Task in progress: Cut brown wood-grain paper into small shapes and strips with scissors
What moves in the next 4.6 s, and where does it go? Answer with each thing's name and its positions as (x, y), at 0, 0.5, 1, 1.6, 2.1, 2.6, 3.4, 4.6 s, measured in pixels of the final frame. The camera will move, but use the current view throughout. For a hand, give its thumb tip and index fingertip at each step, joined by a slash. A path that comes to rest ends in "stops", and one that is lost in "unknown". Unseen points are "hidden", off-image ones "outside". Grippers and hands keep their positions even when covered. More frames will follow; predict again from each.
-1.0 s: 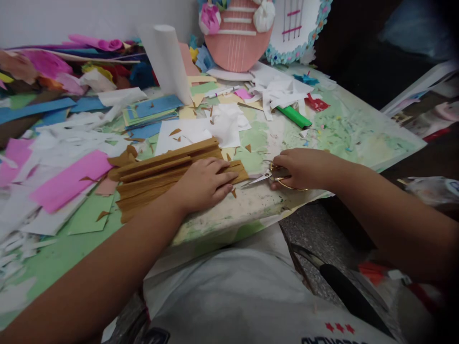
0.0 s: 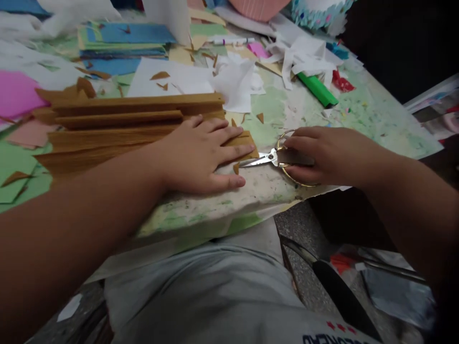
gold-handled scissors: (275, 158) (285, 165) (277, 163) (275, 168) (280, 166) (280, 173) (271, 179) (268, 195)
brown wood-grain paper sheet: (140, 139) (147, 138) (148, 138) (141, 134) (140, 128) (147, 126) (156, 124) (168, 123)
left hand: (243, 181)/(256, 150) (239, 183)/(255, 147) (240, 184)/(254, 150) (227, 176)/(248, 150) (220, 158)/(224, 160) unknown
right hand: (290, 170)/(282, 155) (294, 179)/(295, 161) (290, 179)/(290, 165) (285, 185)/(283, 172) (286, 184)/(286, 172) (281, 185)/(279, 187) (280, 197)/(284, 188) (272, 217)/(284, 202)

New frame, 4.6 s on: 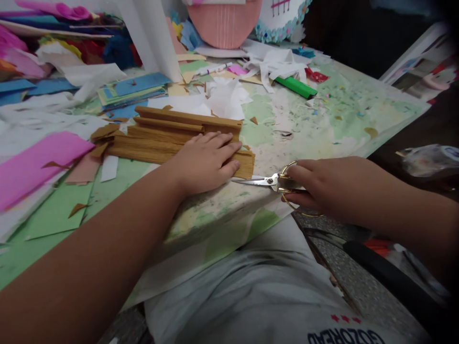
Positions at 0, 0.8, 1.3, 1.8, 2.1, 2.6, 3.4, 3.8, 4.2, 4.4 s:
gold-handled scissors: (277, 183) (281, 188) (279, 188) (275, 184) (270, 186) (270, 185) (277, 158) (276, 161) stops
brown wood-grain paper sheet: (181, 141) (180, 140) (182, 141) (180, 140) (181, 139) (182, 138) (184, 131) (191, 137) (188, 140) (188, 140)
right hand: (286, 198)/(294, 186) (289, 207)/(298, 194) (287, 207)/(297, 192) (285, 203)/(298, 190) (279, 202)/(292, 192) (280, 204)/(291, 190) (285, 173)/(297, 163) (287, 177)/(296, 166) stops

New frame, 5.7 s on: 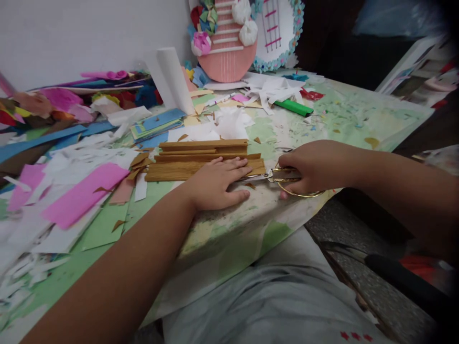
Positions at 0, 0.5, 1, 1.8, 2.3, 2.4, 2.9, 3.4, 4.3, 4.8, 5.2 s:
gold-handled scissors: (272, 176) (269, 176) (273, 172) (300, 169) (307, 134) (289, 150) (305, 126) (322, 129) (293, 273) (293, 261) (268, 285)
brown wood-grain paper sheet: hidden (203, 159) (210, 156) (204, 153) (214, 156) (216, 161) (217, 162) (227, 174) (211, 196) (201, 208) (200, 216)
right hand: (282, 193)/(291, 176) (279, 190)/(288, 179) (284, 186)/(294, 179) (324, 169)/(324, 186) (293, 156)/(298, 157) (281, 164)/(286, 161) (288, 132)/(290, 143) (306, 146)/(301, 156) (277, 289)/(277, 283) (286, 277)/(299, 287) (266, 315)/(281, 317)

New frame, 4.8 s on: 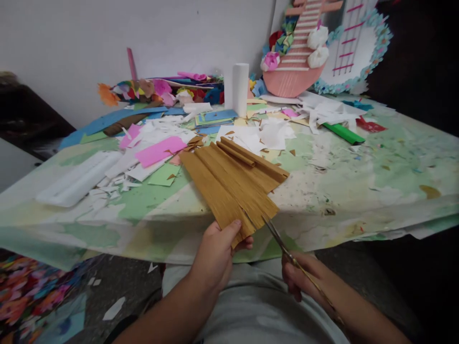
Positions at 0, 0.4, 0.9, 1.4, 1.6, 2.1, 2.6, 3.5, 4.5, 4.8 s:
gold-handled scissors: (290, 258) (263, 262) (254, 255) (252, 255) (251, 262) (246, 264) (247, 256) (236, 253) (237, 253) (240, 257)
brown wood-grain paper sheet: (231, 185) (228, 190) (223, 192) (217, 194) (217, 197) (215, 199) (220, 202) (219, 202) (219, 200) (221, 205)
left hand: (244, 220)/(243, 218) (232, 223)/(233, 226) (230, 232)/(227, 236) (217, 215)/(218, 214) (218, 216)/(218, 213) (213, 220)/(214, 215) (221, 224)/(221, 220) (214, 225)/(218, 223) (214, 226)/(218, 225) (216, 228)/(221, 228)
right hand: (280, 264)/(288, 283) (254, 275)/(264, 292) (243, 260)/(250, 278) (245, 275)/(246, 275) (248, 279)/(249, 282) (244, 275)/(249, 285) (239, 269)/(245, 278) (230, 258)/(232, 282) (228, 265)/(217, 247) (228, 266)/(214, 251)

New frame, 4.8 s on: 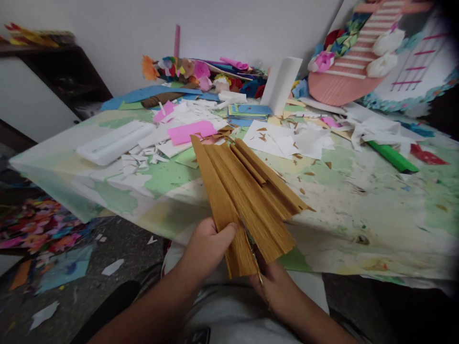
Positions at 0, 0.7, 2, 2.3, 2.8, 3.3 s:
gold-handled scissors: (255, 260) (252, 253) (249, 249) (248, 243) (248, 249) (250, 251)
brown wood-grain paper sheet: (244, 201) (242, 197) (250, 205) (244, 205) (243, 206) (246, 213)
left hand: (235, 223)/(239, 224) (234, 223)/(238, 229) (231, 209)/(233, 211) (234, 214)/(235, 214) (228, 215)/(230, 214) (229, 220)/(231, 221)
right hand: (242, 265)/(228, 245) (241, 258)/(231, 238) (239, 251)/(235, 241) (242, 250)/(237, 239) (242, 252)/(237, 250) (243, 254)/(238, 247)

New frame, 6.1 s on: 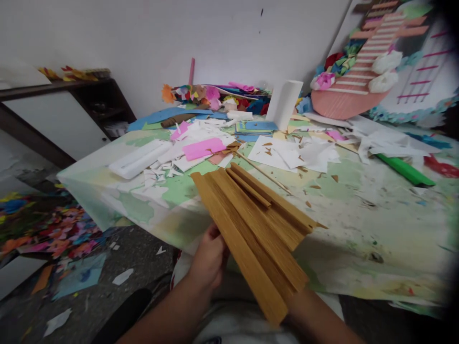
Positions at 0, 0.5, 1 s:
gold-handled scissors: hidden (248, 273) (260, 258)
brown wood-grain paper sheet: (255, 229) (255, 226) (264, 214)
left hand: (239, 230)/(236, 223) (248, 229)/(249, 226) (268, 232)/(268, 231)

